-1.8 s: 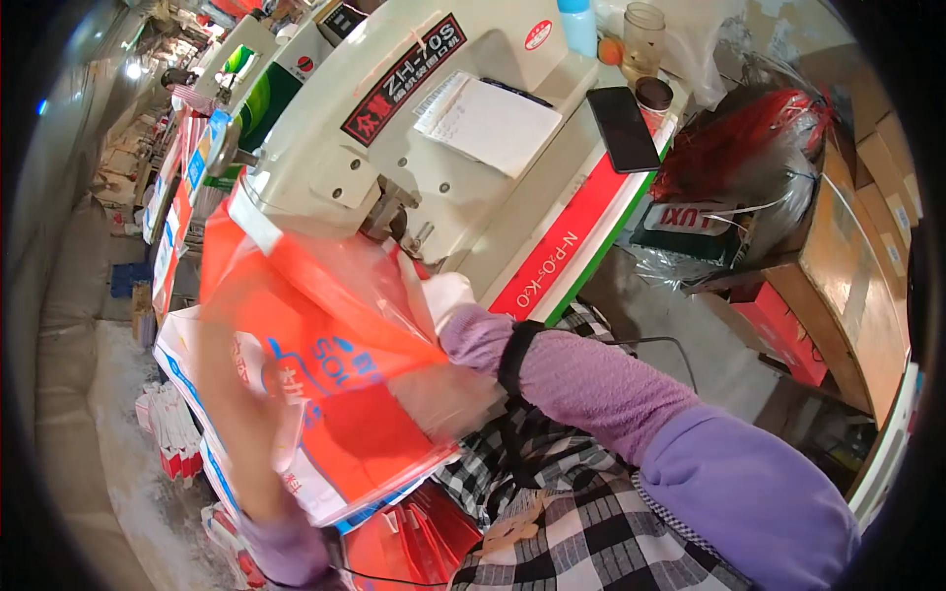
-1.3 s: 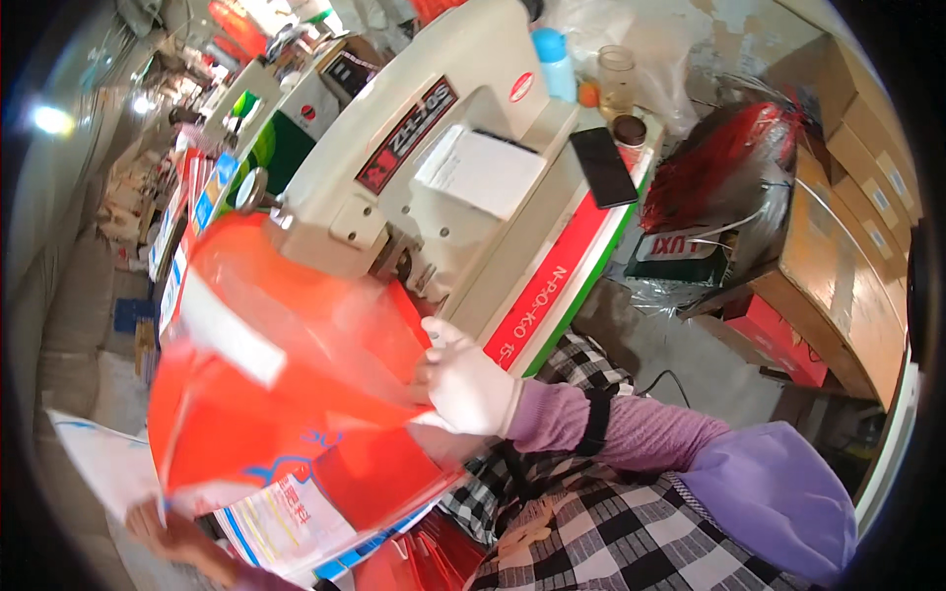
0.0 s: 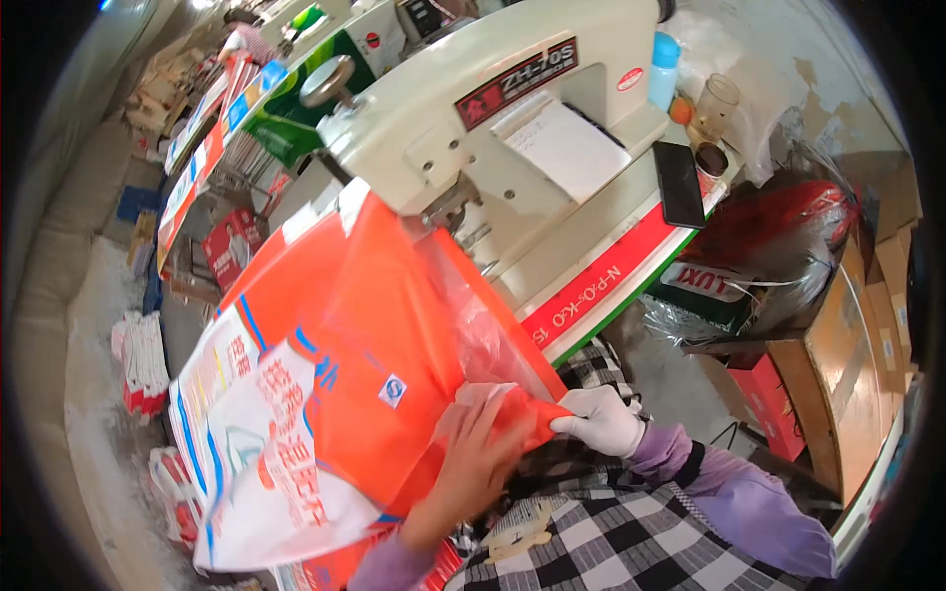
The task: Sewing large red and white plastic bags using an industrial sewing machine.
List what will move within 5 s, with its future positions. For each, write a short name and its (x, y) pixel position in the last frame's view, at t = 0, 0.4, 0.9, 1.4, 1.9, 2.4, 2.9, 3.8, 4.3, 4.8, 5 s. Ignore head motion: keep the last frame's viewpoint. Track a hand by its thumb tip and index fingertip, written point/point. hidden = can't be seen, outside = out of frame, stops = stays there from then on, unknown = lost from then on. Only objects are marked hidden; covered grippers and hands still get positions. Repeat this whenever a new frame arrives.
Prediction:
red and white plastic bag with clear liner: (337, 399) (316, 332) (249, 415) (203, 562) outside (268, 590) stops
red and white plastic bag with clear liner: (369, 471) (369, 471) (369, 471) (369, 471) (369, 471) (369, 471) (242, 420) (237, 436) (246, 423) (266, 428) (270, 462)
left hand: (517, 452)/(532, 420) (304, 456)/(312, 426) (270, 506)/(269, 503) outside outside (447, 388)/(421, 383) (441, 422)/(442, 416) (377, 406)/(359, 396) (365, 411)/(375, 424) (306, 493)/(303, 500) (340, 589)/(341, 590)
right hand: (554, 424)/(558, 420) (470, 389)/(476, 379) (302, 362)/(305, 343) (326, 353)/(313, 358) (387, 508)/(382, 502) (439, 518)/(432, 512) (431, 358)/(441, 379) (387, 437)/(395, 421) (404, 447)/(389, 443) (365, 532)/(364, 515) (343, 405)/(344, 401)

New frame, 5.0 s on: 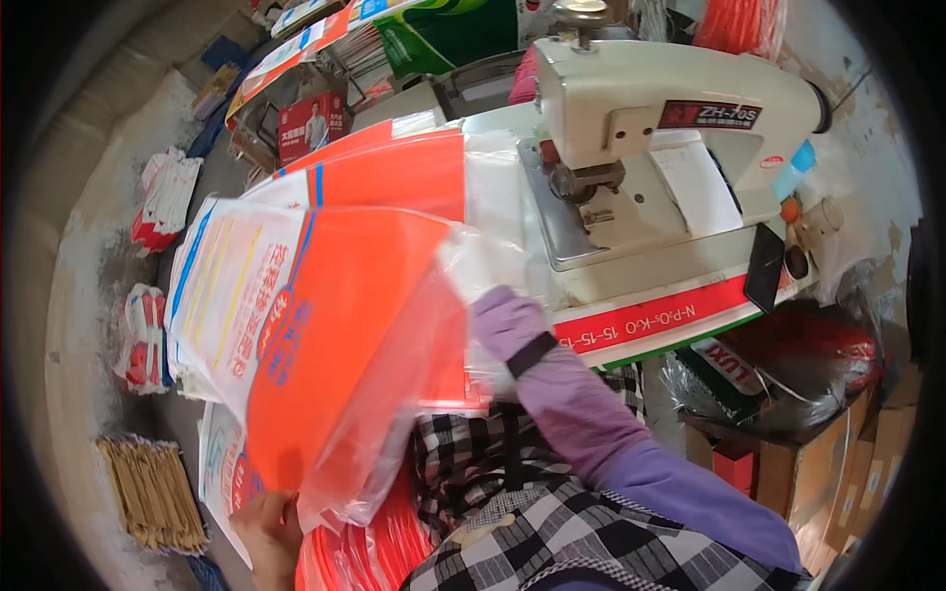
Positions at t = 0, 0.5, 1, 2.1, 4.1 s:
red and white plastic bag with clear liner: (310, 332) (313, 336) (245, 382) (403, 199) (385, 263)
left hand: (291, 501)/(292, 503) (273, 481)/(267, 492) (106, 340)/(114, 332) (510, 342)/(544, 319) (538, 456)/(517, 440)
right hand: (391, 311)/(392, 308) (448, 282)/(448, 266) (311, 471)/(292, 452) (564, 300)/(566, 273) (552, 312)/(531, 305)

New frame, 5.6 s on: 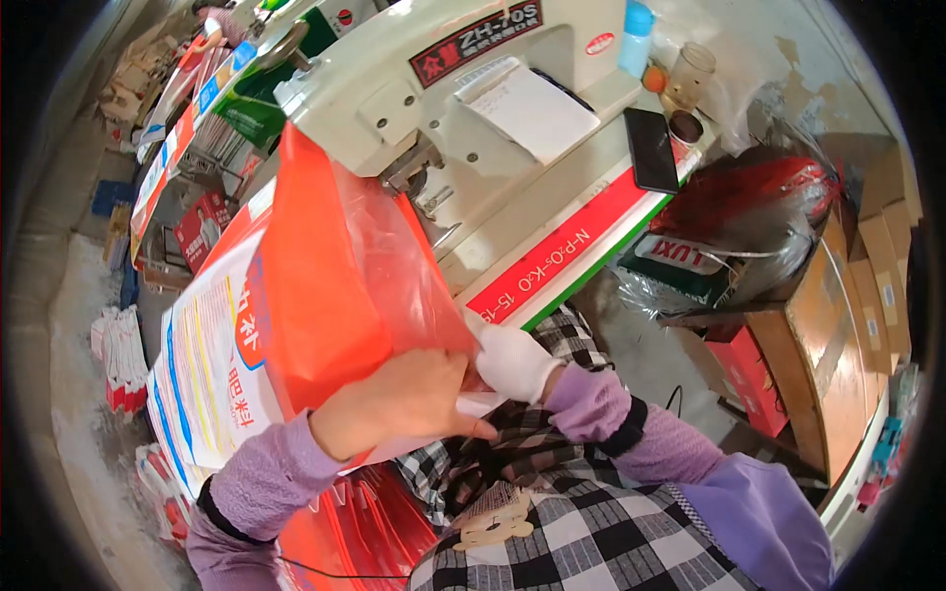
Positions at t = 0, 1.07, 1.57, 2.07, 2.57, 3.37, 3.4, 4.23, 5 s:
red and white plastic bag with clear liner: (296, 310) (286, 294) (265, 306) (272, 328) (277, 346) (290, 343) (293, 335) (271, 350) (269, 290)
left hand: (487, 408)/(459, 375) (437, 394)/(445, 329) (128, 274)/(125, 267) (241, 366)/(251, 314) (396, 289)/(373, 242) (376, 257)/(376, 240) (389, 247)/(386, 228) (423, 224)/(388, 214) (269, 430)/(268, 394)
right hand: (469, 350)/(462, 301) (422, 248)/(424, 200) (397, 294)/(411, 295) (452, 416)/(446, 391) (449, 348)/(475, 336) (421, 255)/(427, 255) (422, 246)/(428, 247) (486, 431)/(494, 422) (402, 373)/(401, 359)

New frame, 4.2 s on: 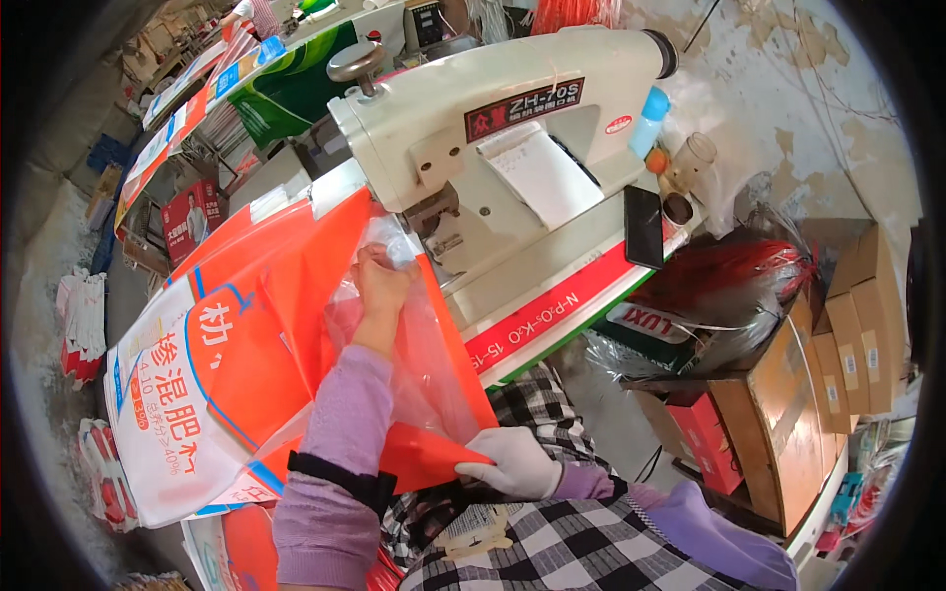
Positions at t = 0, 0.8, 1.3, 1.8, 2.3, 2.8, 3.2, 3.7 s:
red and white plastic bag with clear liner: (251, 362) (255, 295) (191, 395) (209, 388) (190, 428) outside outside (221, 561)
left hand: (415, 267)/(383, 251) (227, 440)/(232, 404) (245, 498)/(222, 496) (316, 548)/(332, 542) (320, 492)/(326, 478) unknown
right hand: (460, 471)/(466, 463) (383, 407)/(383, 393) (222, 233)/(226, 189) (236, 213)/(240, 178) (312, 251)/(293, 240) (215, 460)/(204, 465) (317, 503)/(316, 497) (355, 514)/(345, 501)

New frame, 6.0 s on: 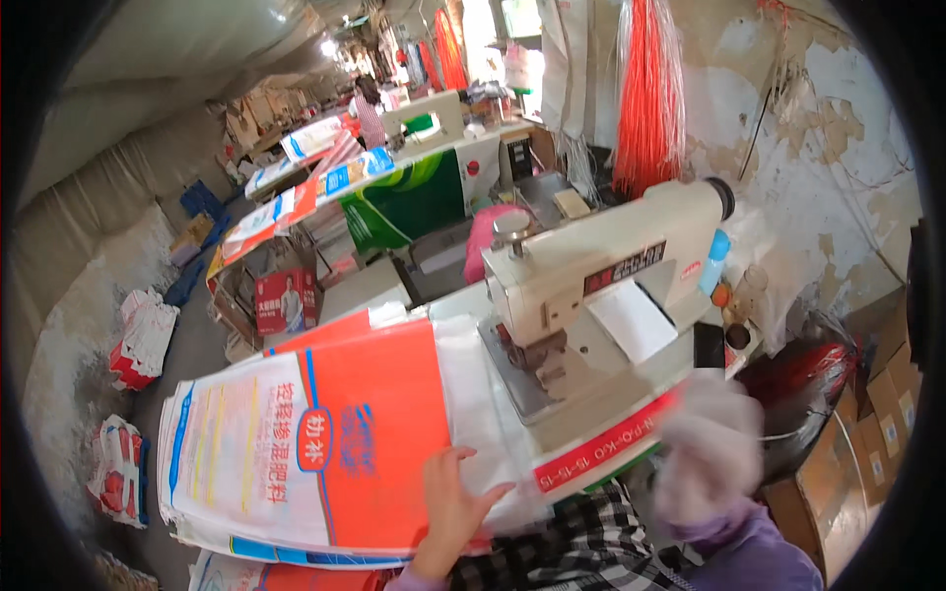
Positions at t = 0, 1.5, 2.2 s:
left hand: (490, 478)/(467, 458) (461, 475)/(464, 466) (422, 473)/(428, 471)
right hand: (680, 457)/(680, 433) (482, 468)/(480, 475) (509, 484)/(515, 485)

